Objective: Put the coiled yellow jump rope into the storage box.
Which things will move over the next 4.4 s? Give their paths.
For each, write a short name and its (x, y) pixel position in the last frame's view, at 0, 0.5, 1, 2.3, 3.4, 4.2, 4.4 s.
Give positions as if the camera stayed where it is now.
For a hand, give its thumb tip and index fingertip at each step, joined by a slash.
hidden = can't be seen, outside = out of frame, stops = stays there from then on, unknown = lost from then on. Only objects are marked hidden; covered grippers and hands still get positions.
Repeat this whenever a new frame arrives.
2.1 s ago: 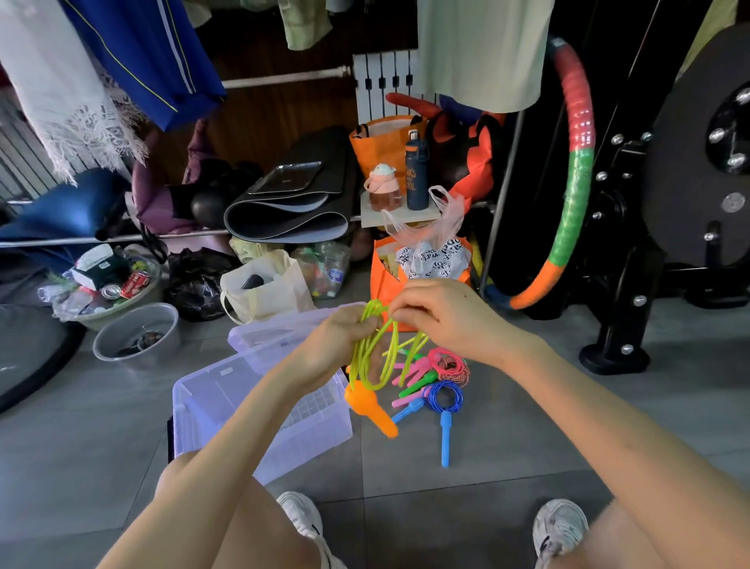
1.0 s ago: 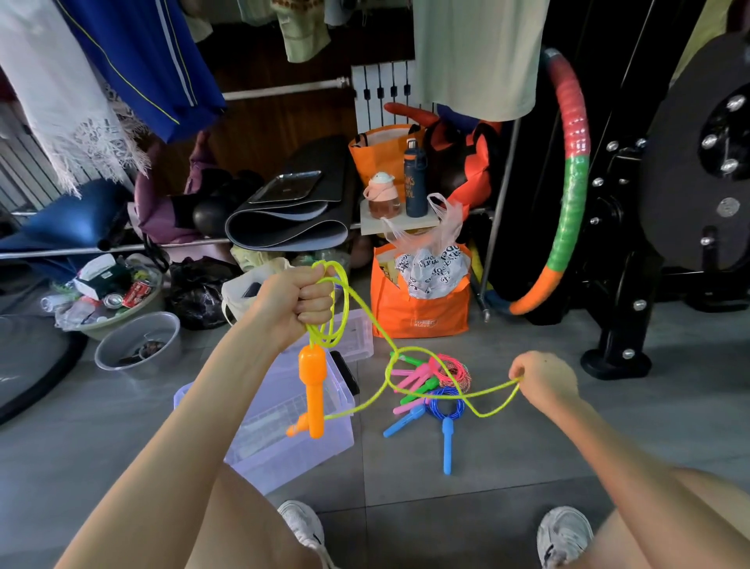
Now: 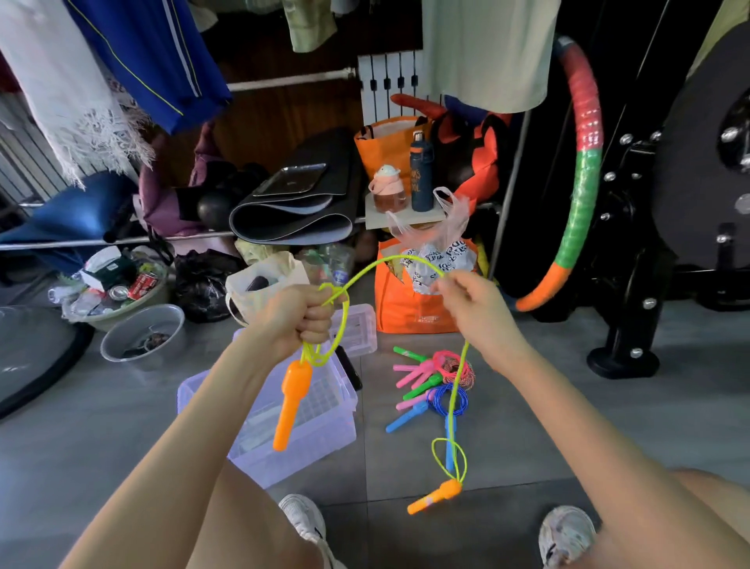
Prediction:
yellow jump rope with orange handles: (327, 328) (346, 319) (333, 303) (353, 320) (372, 356) (388, 354) (339, 303)
left hand: (331, 293)/(337, 306) (330, 283)/(365, 286) (335, 269)/(343, 276) (331, 286)/(363, 285) (375, 326)/(397, 338) (365, 314)/(394, 316) (312, 270)/(348, 263)
right hand: (438, 277)/(428, 294) (436, 333)/(442, 353) (403, 385)/(408, 385) (452, 359)/(453, 361) (379, 329)/(371, 334) (456, 301)/(450, 307) (472, 358)/(472, 368)

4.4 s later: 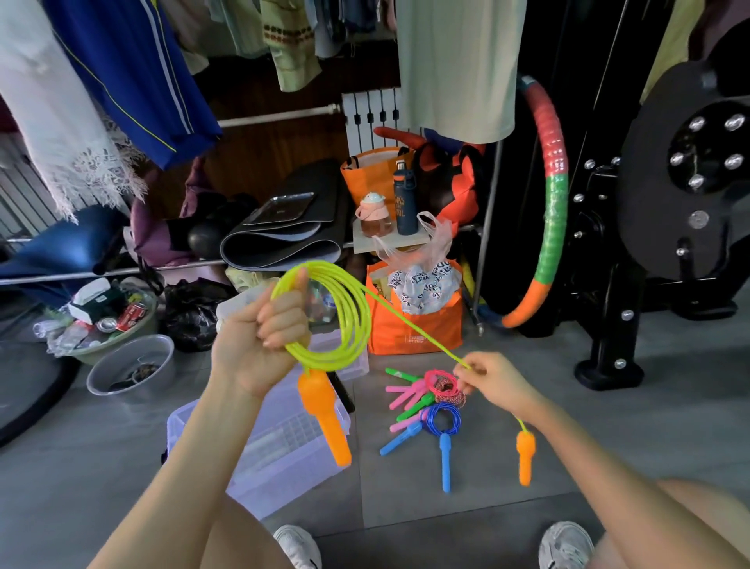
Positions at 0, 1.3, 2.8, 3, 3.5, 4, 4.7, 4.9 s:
yellow jump rope with orange handles: (328, 323) (389, 400) (376, 358) (375, 353) (392, 366) (396, 357) (390, 353) (385, 355)
left hand: (301, 291)/(335, 284) (386, 356)/(403, 366) (365, 324)/(356, 325) (366, 323)/(357, 321) (386, 333)/(383, 336) (384, 322)/(385, 325) unknown
right hand: (458, 371)/(458, 380) (433, 317)/(415, 317) (371, 339)/(383, 314) (391, 340)/(391, 348) (418, 330)/(421, 340) (439, 339)/(436, 315) (410, 390)/(390, 363) (381, 420)/(367, 399)

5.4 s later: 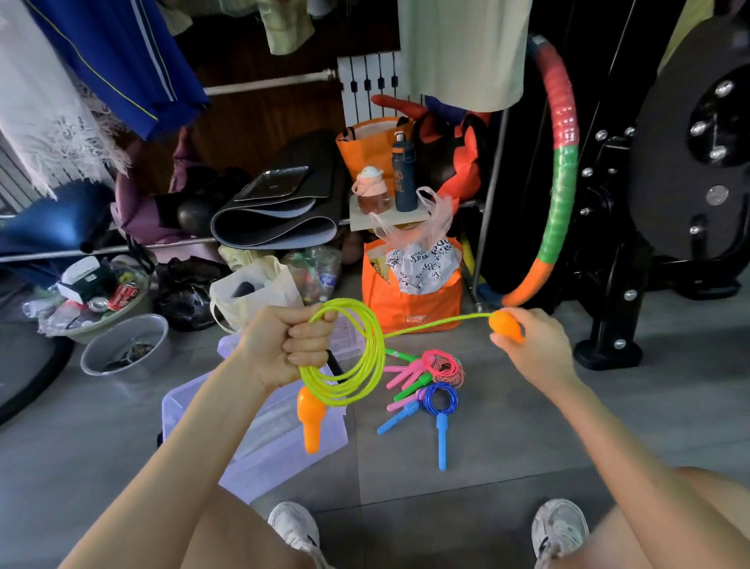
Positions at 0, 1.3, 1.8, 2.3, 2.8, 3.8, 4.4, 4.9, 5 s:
yellow jump rope with orange handles: (347, 354) (386, 361) (376, 355) (366, 349) (322, 358) (387, 361) (402, 322) (439, 306) (443, 308)
left hand: (330, 316)/(330, 320) (369, 319)/(370, 323) unknown
right hand: (493, 337)/(499, 316) (383, 354)/(422, 344) (410, 364)/(400, 353) (387, 382)/(383, 365) (486, 347)/(486, 340) (399, 344)/(378, 316) (405, 262)/(392, 260) (434, 244)/(422, 249) (439, 252)/(430, 257)

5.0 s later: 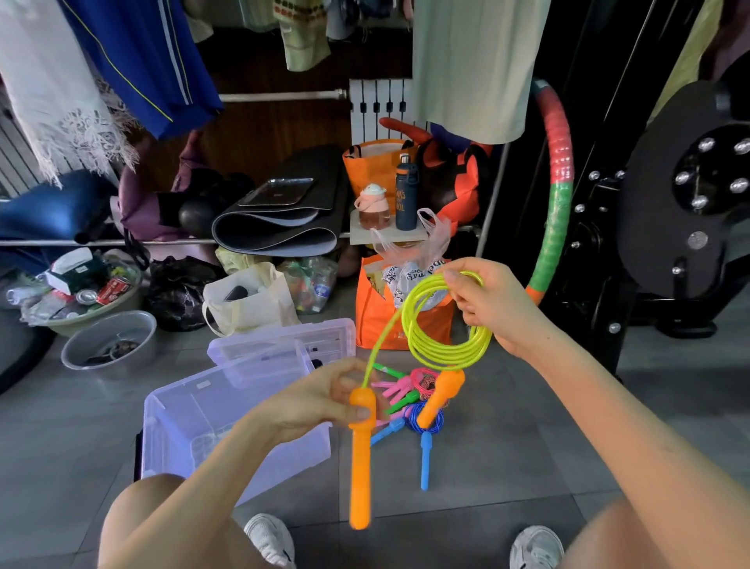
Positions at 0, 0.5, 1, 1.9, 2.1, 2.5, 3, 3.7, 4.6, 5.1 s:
yellow jump rope with orange handles: (444, 324) (425, 360) (412, 364) (403, 371) (413, 368) (431, 328) (450, 348) (416, 357) (406, 374) (417, 367)
left hand: (380, 420)/(379, 384) (377, 335)/(356, 316) (380, 333)/(359, 327) (414, 375)/(376, 355) (344, 326)/(355, 329) (397, 348)/(409, 358) (326, 347)/(324, 354) (352, 312)/(354, 312) (388, 357)/(355, 340) (395, 369)/(412, 373)
right hand: (444, 270)/(434, 274) (421, 309)/(414, 313) (411, 314)/(405, 321) (408, 324)/(403, 331) (412, 320)/(411, 325) (442, 280)/(447, 287) (455, 307)/(444, 307) (428, 320)/(419, 326) (408, 330)/(397, 336) (425, 319)/(424, 326)

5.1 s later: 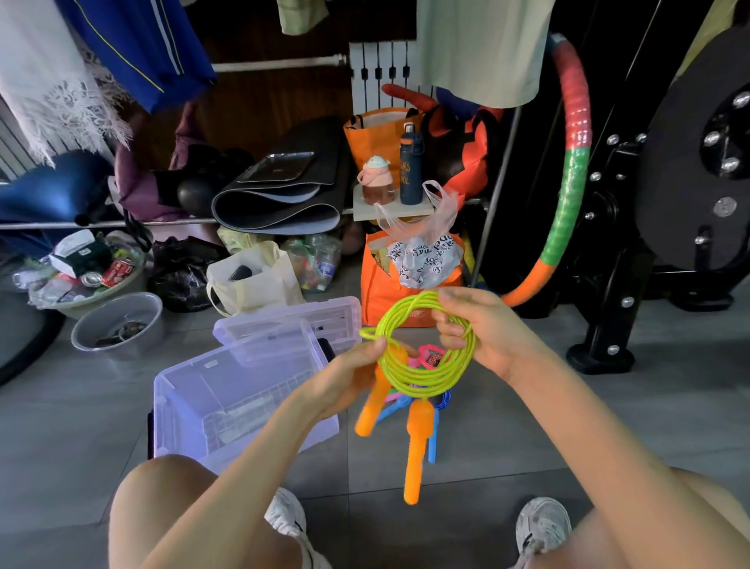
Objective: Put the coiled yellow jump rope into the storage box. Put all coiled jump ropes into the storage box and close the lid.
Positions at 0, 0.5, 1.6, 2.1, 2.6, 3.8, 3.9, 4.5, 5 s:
yellow jump rope with orange handles: (424, 346) (439, 335) (365, 299) (283, 362) (285, 393) stops
bright pink jump rope: (427, 358) (427, 358) (427, 358) (427, 358) (427, 358) (433, 357) (433, 359) (433, 337) (320, 338)
left hand: (401, 349)/(419, 353) (384, 373)/(378, 376) (355, 361)/(350, 334) (254, 379)/(252, 366) (264, 407)/(260, 396) (425, 348)/(415, 351) (425, 354)/(414, 354) (426, 338)/(419, 343) (315, 336)/(305, 330)
right hand: (432, 296)/(431, 303) (437, 309)/(429, 285) (369, 274)/(367, 261) (298, 355)/(298, 349) (305, 382)/(305, 380) (445, 357)/(454, 370) (444, 358)/(453, 366) (446, 334)/(450, 335) (338, 345)/(342, 334)

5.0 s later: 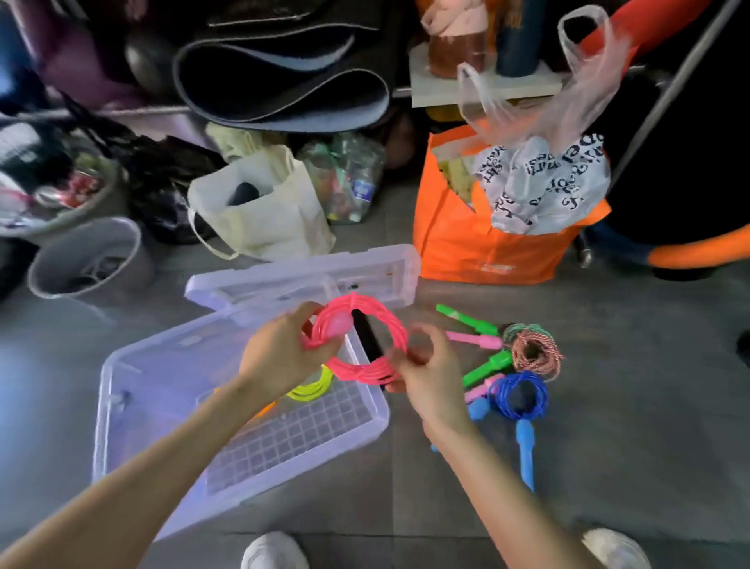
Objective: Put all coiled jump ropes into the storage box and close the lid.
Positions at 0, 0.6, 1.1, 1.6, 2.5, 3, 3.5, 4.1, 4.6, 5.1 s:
bright pink jump rope: (357, 339) (304, 397) (310, 410) stops
blue jump rope: (518, 397) (518, 397) (518, 397) (518, 397) (508, 303) (253, 298) (294, 380) (297, 381) (290, 384) (290, 384)
left hand: (348, 336)/(331, 317) (299, 403)/(286, 377) (298, 351)/(292, 345) (486, 353)/(485, 349) (498, 346)/(479, 296) (232, 356)/(212, 274) (271, 412)/(266, 366) (286, 391)/(293, 346) (475, 340)/(470, 332) (482, 388)/(479, 352)
right hand: (390, 351)/(399, 331) (333, 382)/(334, 375) (321, 348)/(316, 342) (541, 398)/(554, 393) (545, 302)/(553, 289) (278, 309)/(285, 298) (304, 388)/(292, 356) (316, 367)/(304, 343) (540, 369)/(550, 372) (527, 345)/(543, 348)

